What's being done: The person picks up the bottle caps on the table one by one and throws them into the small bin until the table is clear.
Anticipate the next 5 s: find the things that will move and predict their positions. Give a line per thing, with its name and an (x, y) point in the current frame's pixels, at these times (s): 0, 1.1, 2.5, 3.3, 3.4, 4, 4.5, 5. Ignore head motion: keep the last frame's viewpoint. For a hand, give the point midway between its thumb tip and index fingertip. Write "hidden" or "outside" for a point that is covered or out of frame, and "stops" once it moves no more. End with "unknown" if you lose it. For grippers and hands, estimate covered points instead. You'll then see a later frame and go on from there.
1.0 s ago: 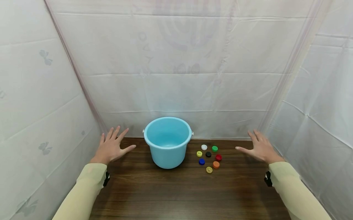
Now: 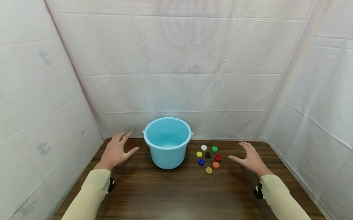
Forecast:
left hand: (129, 141) (140, 141) (154, 148) stops
right hand: (231, 150) (220, 158) (213, 164) (210, 165) stops

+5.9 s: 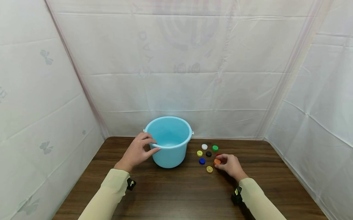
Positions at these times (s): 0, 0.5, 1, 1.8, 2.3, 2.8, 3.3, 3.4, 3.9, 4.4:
orange bottle cap: (217, 161) (217, 159) (217, 154) (215, 146) (213, 142) (210, 138) (205, 133) (204, 133) (198, 129) (192, 126)
right hand: (212, 163) (212, 160) (211, 156) (209, 148) (208, 144) (204, 140) (198, 135) (197, 134) (192, 130) (185, 127)

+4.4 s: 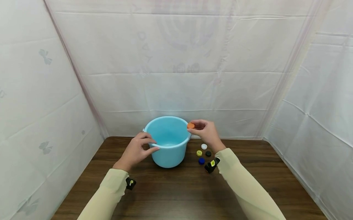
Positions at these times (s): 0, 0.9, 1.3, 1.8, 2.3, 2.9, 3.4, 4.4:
orange bottle cap: (191, 126) (181, 125) (180, 126) hidden hidden hidden hidden hidden
right hand: (184, 127) (175, 126) (174, 127) (175, 126) (176, 126) (182, 126) (188, 127) (197, 134)

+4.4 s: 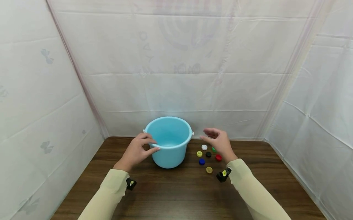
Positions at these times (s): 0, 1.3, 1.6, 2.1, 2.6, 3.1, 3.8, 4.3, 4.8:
right hand: (198, 134) (201, 155) (201, 159) (204, 164) (204, 168) (204, 170) (204, 171) (204, 171) (203, 168)

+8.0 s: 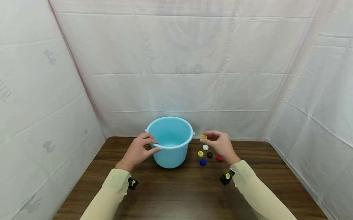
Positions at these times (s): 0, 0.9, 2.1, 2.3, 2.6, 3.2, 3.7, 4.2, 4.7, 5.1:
gold bottle cap: (204, 137) (196, 130) (185, 128) (183, 128) (182, 128) (180, 128) hidden hidden hidden hidden
right hand: (197, 138) (190, 132) (179, 129) (177, 129) (176, 129) (174, 129) (175, 127) (181, 126) (188, 128) (192, 130)

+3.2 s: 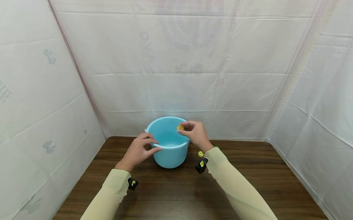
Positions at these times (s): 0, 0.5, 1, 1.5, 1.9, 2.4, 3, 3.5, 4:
right hand: (174, 129) (175, 127) (181, 126) (188, 128) (192, 130) (200, 133) (206, 138) (211, 142) (214, 148)

